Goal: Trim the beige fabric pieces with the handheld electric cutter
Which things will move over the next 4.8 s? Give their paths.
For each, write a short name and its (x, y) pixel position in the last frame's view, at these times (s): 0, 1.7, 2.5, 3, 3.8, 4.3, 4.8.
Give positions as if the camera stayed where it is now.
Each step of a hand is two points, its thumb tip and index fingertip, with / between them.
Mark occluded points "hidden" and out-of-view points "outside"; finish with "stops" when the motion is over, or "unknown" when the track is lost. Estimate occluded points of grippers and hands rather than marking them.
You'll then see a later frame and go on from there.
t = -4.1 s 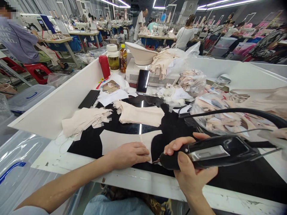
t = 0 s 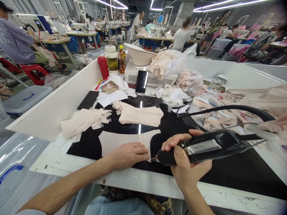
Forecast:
black handheld electric cutter: (203, 147) (214, 136) (202, 122) stops
beige fabric piece: (126, 143) (127, 145) (122, 150) stops
left hand: (145, 158)/(149, 159) (149, 157)/(155, 156) (156, 148)/(162, 143) stops
right hand: (173, 142)/(189, 134) (187, 133)/(205, 132) (183, 119)/(193, 118) (181, 121)/(197, 116) (182, 120)/(198, 114) stops

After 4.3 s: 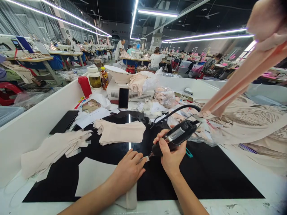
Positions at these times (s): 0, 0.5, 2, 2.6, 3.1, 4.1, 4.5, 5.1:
black handheld electric cutter: (175, 137) (176, 137) (189, 147) (182, 144) (184, 143) (183, 144) (184, 150) (188, 149)
beige fabric piece: (106, 180) (106, 179) (110, 177) stops
left hand: (144, 169)/(147, 159) (144, 169)/(147, 159) (140, 167)/(145, 168) stops
right hand: (159, 137)/(171, 129) (160, 136)/(172, 128) (167, 146)/(183, 139) (163, 142)/(177, 135) (164, 140)/(178, 134) (166, 141)/(178, 135) (163, 149)/(176, 140) (167, 148)/(182, 140)

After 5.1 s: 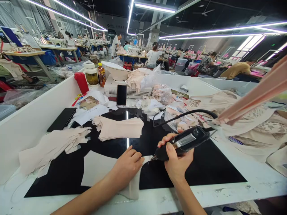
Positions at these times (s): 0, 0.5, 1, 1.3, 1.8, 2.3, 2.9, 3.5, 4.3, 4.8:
black handheld electric cutter: (184, 142) (182, 146) (188, 156) (191, 161) (194, 165) (199, 158) (193, 152) (194, 160) (190, 160) (190, 160)
beige fabric piece: (110, 171) (110, 170) (116, 162) (115, 162) (117, 164) (119, 164) (119, 164) (116, 163) stops
left hand: (138, 161)/(142, 161) (137, 166)/(139, 169) (125, 170)/(138, 166) (128, 166)/(136, 168) (145, 198)/(147, 168) (151, 207)/(151, 173) (149, 207)/(151, 173) (145, 200)/(148, 170) (139, 189)/(142, 169) (141, 195)/(145, 169)
right hand: (165, 141)/(178, 133) (162, 143)/(177, 136) (166, 153)/(180, 148) (167, 156)/(183, 150) (167, 161)/(183, 153) (172, 154)/(187, 146) (168, 149)/(183, 142) (169, 157)/(183, 148) (165, 158)/(181, 148) (164, 158)/(181, 149)

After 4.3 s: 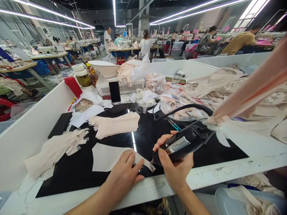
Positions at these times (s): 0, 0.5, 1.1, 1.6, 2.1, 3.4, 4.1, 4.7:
black handheld electric cutter: (180, 145) (180, 145) (172, 138) (165, 135) (159, 132) (153, 129) (157, 131) (155, 130)
left hand: (142, 178)/(143, 160) (145, 183)/(146, 160) (147, 186)/(147, 161) stops
right hand: (157, 146)/(172, 134) (156, 147)/(171, 135) (152, 140)/(164, 129) (147, 136)/(159, 126) (144, 134)/(155, 124) (138, 131)/(148, 123) (141, 132)/(153, 123) (140, 132)/(151, 124)

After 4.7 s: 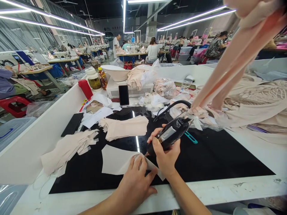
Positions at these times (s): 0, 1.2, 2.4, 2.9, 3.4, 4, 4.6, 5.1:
black handheld electric cutter: (168, 136) (191, 150) (193, 151) (193, 152) (191, 151) (181, 143) (175, 138) (182, 149)
beige fabric piece: (126, 161) (131, 176) (130, 174) (130, 174) (130, 175) (130, 173) (130, 173) (136, 177)
left hand: (157, 194)/(156, 168) (133, 168)/(137, 162) (149, 175)/(149, 170) (146, 175)/(150, 169) (147, 180)/(151, 168) (147, 179)/(152, 167) (148, 180)/(152, 168) (152, 188)/(148, 170)
right hand: (151, 137)/(163, 129) (169, 151)/(179, 140) (168, 154)/(178, 141) (167, 154)/(178, 141) (167, 154)/(178, 141) (160, 145)/(170, 135) (156, 140)/(166, 131) (160, 151)/(169, 139)

